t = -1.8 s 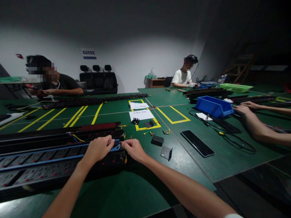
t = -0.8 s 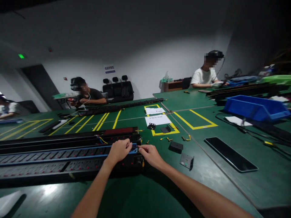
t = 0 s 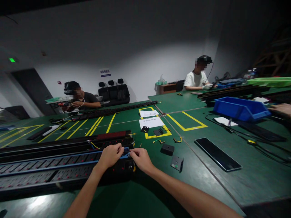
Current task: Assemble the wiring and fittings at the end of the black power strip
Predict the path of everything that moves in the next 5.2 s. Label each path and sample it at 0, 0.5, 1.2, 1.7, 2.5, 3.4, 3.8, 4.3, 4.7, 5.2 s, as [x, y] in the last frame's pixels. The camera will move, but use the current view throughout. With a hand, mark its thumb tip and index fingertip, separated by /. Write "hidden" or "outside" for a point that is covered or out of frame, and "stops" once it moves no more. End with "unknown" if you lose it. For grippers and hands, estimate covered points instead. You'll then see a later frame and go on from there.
right hand: [131, 153]/[127, 154] [131, 152]/[127, 156] [131, 151]/[130, 160] [132, 151]/[134, 161] [131, 151]/[136, 164] [138, 163]/[137, 165] [138, 163]/[142, 174] stops

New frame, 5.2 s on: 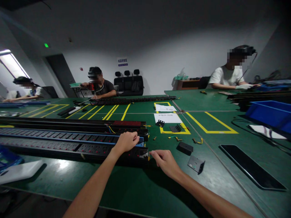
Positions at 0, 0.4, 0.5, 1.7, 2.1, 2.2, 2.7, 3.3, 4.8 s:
perforated metal angle bracket: [196, 164] [196, 164] [196, 164] [198, 162] [203, 161] stops
short yellow-green wire: [175, 137] [175, 137] [175, 137] [175, 137] [175, 137] [175, 137] [172, 138] [154, 143] [156, 142]
left hand: [138, 137]/[135, 141] [143, 140]/[140, 142] [148, 150]/[145, 151] unknown
right hand: [152, 151]/[157, 164] [152, 151]/[156, 164] [152, 151]/[156, 164] [202, 171]/[197, 169] [192, 133]/[193, 137] [185, 134]/[185, 136] [177, 136]/[176, 137] [156, 145]/[157, 146] [157, 142]/[156, 141]

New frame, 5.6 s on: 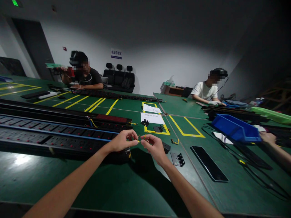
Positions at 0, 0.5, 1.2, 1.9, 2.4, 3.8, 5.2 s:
left hand: [139, 143]/[137, 141] [140, 144]/[137, 142] [138, 137]/[136, 137] [138, 140]/[139, 138] [138, 145]/[139, 142] [139, 138]/[138, 138] [139, 140]/[139, 140]
right hand: [141, 141]/[141, 139] [143, 140]/[141, 140] [140, 140]/[140, 139] [140, 143]/[140, 142] [143, 139]/[143, 139] [141, 140]/[140, 139] [140, 143]/[139, 145]

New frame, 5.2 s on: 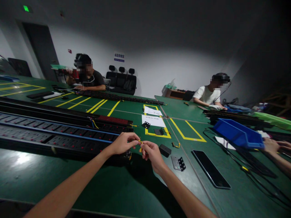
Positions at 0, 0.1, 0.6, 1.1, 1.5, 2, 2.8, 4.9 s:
short yellow-green wire: [140, 144] [140, 144] [140, 144] [141, 143] [141, 144] [141, 143] [139, 141] [127, 125]
left hand: [140, 143]/[140, 142] [140, 143]/[140, 142] [140, 143]/[141, 143] [140, 143]/[141, 142] [140, 143]/[141, 143] [140, 144]/[142, 132] [139, 138]/[137, 137] [134, 130]/[131, 127]

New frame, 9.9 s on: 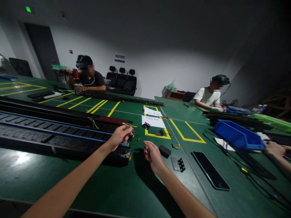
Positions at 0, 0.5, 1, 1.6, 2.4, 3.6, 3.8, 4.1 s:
short yellow-green wire: [129, 125] [129, 126] [129, 126] [129, 126] [130, 127] [132, 129] stops

